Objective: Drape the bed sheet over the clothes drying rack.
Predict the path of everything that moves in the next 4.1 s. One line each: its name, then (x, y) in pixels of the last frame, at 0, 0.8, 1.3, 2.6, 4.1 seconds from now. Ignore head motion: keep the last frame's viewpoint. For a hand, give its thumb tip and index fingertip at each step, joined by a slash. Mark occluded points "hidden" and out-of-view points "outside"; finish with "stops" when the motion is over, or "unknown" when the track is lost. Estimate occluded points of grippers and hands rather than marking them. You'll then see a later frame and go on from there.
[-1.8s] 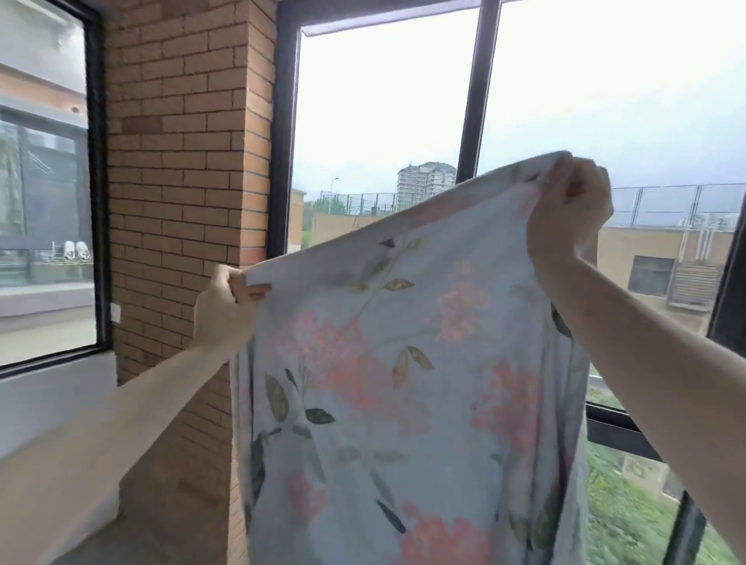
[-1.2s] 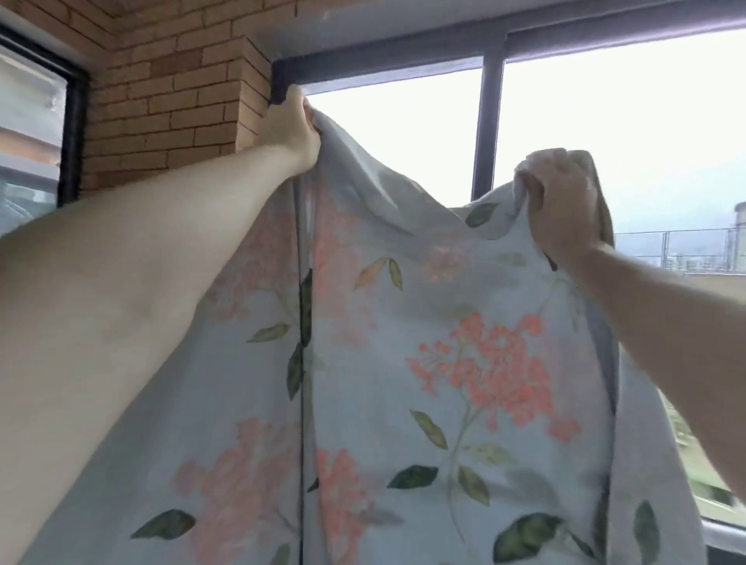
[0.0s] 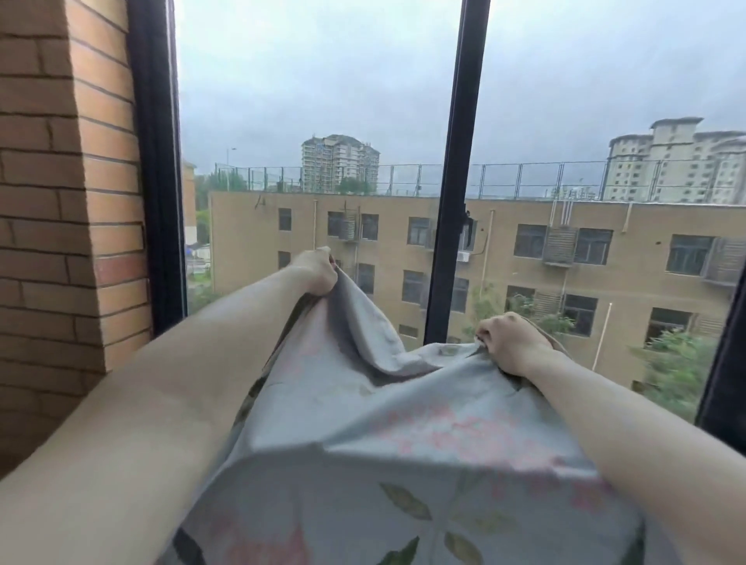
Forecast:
pale floral bed sheet: (408, 448) outside outside outside outside
left hand: (330, 266)/(328, 267) (408, 471)/(335, 487) (378, 432)/(331, 468) (317, 315)/(315, 328) (450, 449)/(385, 502)
right hand: (487, 333)/(485, 345) (464, 388)/(466, 392) (401, 432)/(456, 487) (439, 403)/(443, 455) outside

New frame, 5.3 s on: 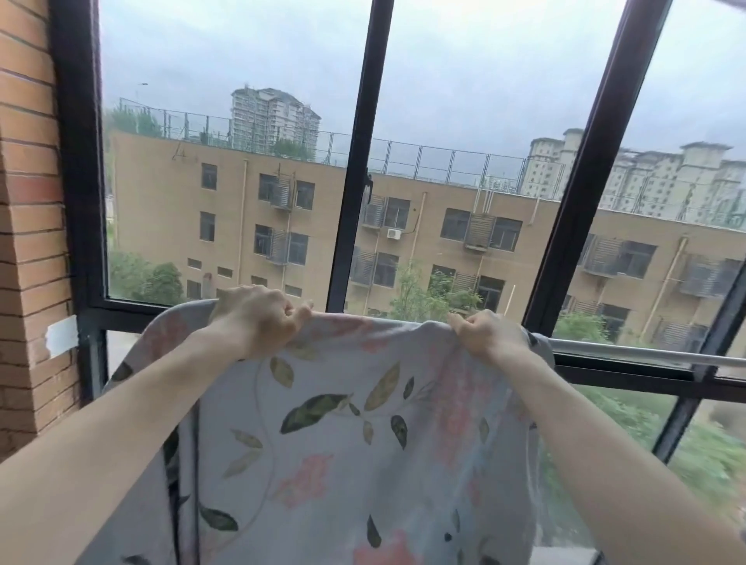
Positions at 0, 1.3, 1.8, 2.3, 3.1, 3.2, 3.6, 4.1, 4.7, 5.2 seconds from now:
pale floral bed sheet: (338, 443) (327, 484) (320, 509) (323, 499) (336, 473) (335, 468) (330, 465) (323, 460) (326, 426) (323, 443)
left hand: (310, 296)/(273, 329) (124, 385)/(125, 374) (120, 442)/(107, 459) (132, 241)/(148, 250) (234, 307)/(241, 320) (233, 300)/(244, 318) (130, 351)/(146, 357) (92, 367)/(94, 380) (242, 239)/(252, 248) (248, 290)/(242, 319)
right hand: (454, 313)/(468, 345) (358, 300)/(367, 337) (360, 302)/(372, 344) (387, 326)/(391, 336) (358, 319)/(371, 342) (361, 320)/(375, 342) (360, 309)/(372, 336) (344, 305)/(362, 333) (408, 291)/(401, 301) (389, 300)/(395, 313)

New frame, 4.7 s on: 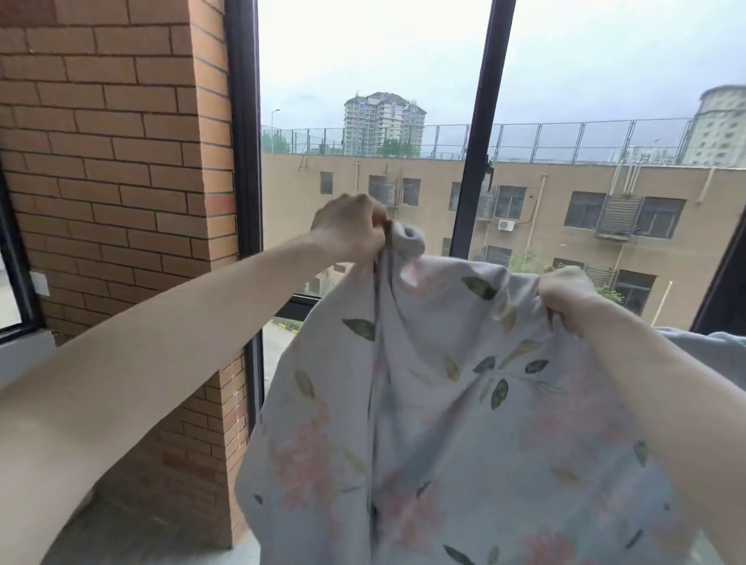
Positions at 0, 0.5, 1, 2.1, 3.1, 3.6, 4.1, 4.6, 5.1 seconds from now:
pale floral bed sheet: (455, 414) (452, 429) (472, 429) (553, 453) (661, 457) (630, 460) (542, 454) (484, 436) (475, 424)
left hand: (378, 234)/(385, 241) (383, 279)/(375, 306) (474, 298)/(457, 316) (591, 311)/(583, 310) (663, 310)/(649, 343) (431, 304)/(433, 292) (337, 329)/(335, 301) (292, 377)/(284, 374) (260, 324)/(272, 340)
right hand: (543, 283)/(534, 294) (519, 291)/(526, 306) (527, 286)/(529, 309) outside outside/(724, 333) (721, 334)/(711, 352) (484, 316)/(466, 296) (433, 288)/(455, 315) (449, 276)/(451, 298)

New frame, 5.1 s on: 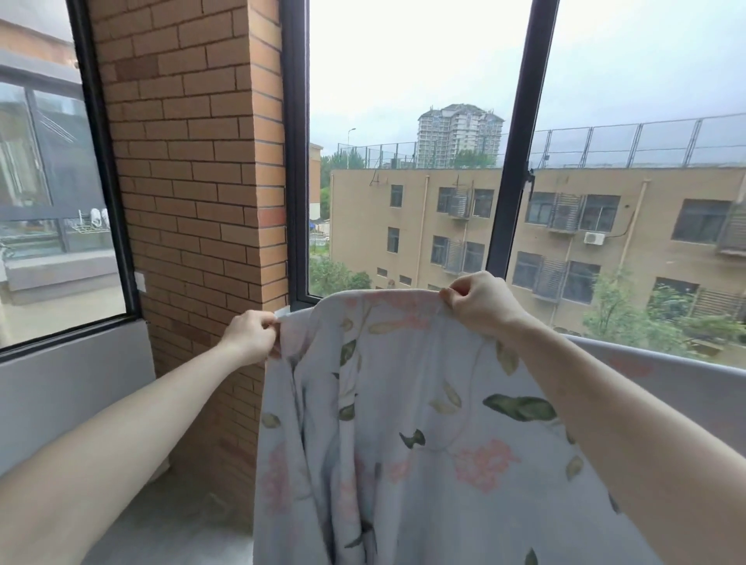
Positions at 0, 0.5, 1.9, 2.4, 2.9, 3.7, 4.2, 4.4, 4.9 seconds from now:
pale floral bed sheet: (466, 443) (487, 348) (547, 450) (575, 456) (559, 459) (522, 450) (483, 441) (481, 439) (491, 436)
left hand: (272, 321)/(281, 337) (402, 106)/(415, 106) (461, 307)/(454, 320) unknown
right hand: (446, 284)/(448, 307) (650, 188)/(632, 204) outside outside (726, 302)/(714, 299) (534, 308)/(545, 344) (534, 308)/(540, 330) stops

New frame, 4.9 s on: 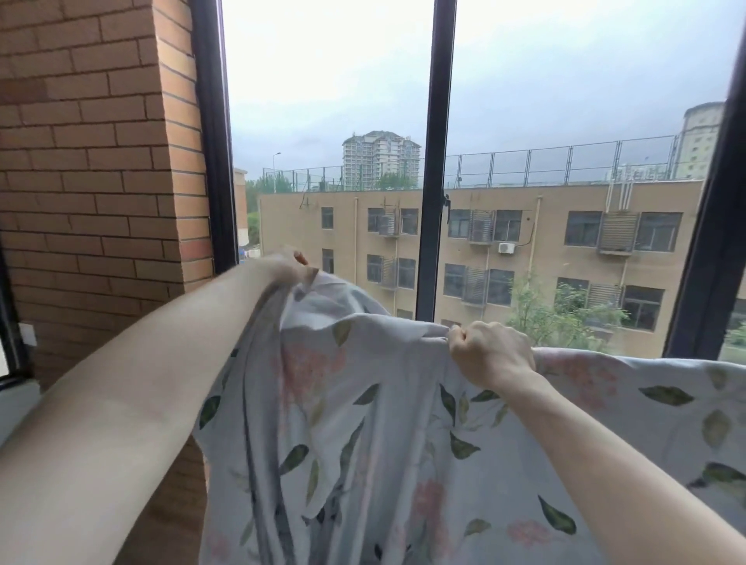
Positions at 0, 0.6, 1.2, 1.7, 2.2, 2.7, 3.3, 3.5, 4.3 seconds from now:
pale floral bed sheet: (437, 448) (435, 462) (416, 450) (441, 463) (484, 462) (530, 459) (690, 487) (725, 499) outside
left hand: (311, 277)/(307, 280) (252, 362)/(254, 360) (237, 249)/(242, 259) (335, 316)/(338, 325) (420, 330)/(398, 355) (458, 327)/(439, 353) outside/(722, 382) outside/(727, 386) outside/(718, 381)
right hand: (457, 322)/(468, 339) (454, 321)/(465, 344) (454, 322)/(465, 342) (461, 324)/(471, 346) (488, 338)/(489, 357) (722, 372)/(711, 358) outside outside outside

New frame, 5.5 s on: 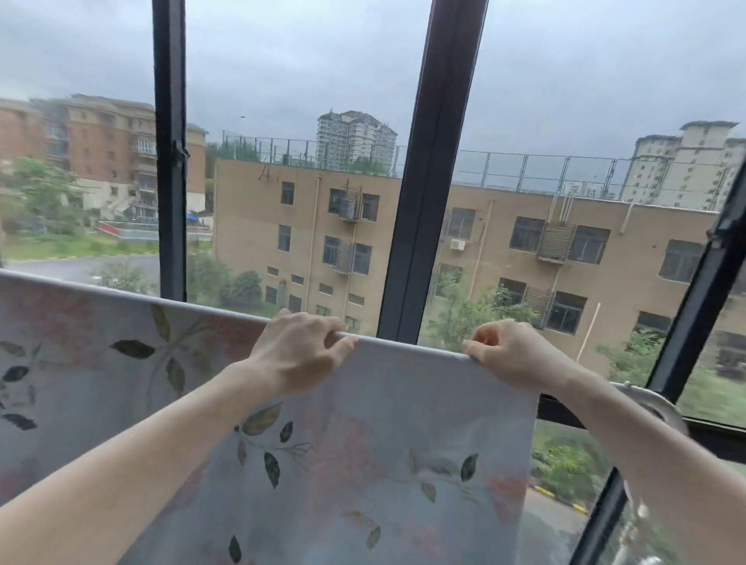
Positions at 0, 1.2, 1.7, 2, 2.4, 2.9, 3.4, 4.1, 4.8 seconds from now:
pale floral bed sheet: (280, 437) (323, 510) outside (473, 552) (585, 562) (546, 529) (561, 505) (570, 485) (581, 532)
left hand: (350, 332)/(327, 352) (565, 446)/(507, 409) (527, 392)/(527, 406) (519, 355)/(538, 384) (581, 287)/(592, 313) (615, 271)/(642, 292) (652, 301)/(663, 317) (654, 380)/(629, 376) (621, 372)/(586, 376)
right hand: (468, 342)/(481, 366) (523, 366)/(532, 377) (531, 359)/(536, 374) (530, 370)/(524, 375) (529, 367)/(509, 362) (538, 308)/(535, 319) (624, 311)/(620, 298) (651, 298)/(638, 288) (638, 376)/(627, 373)

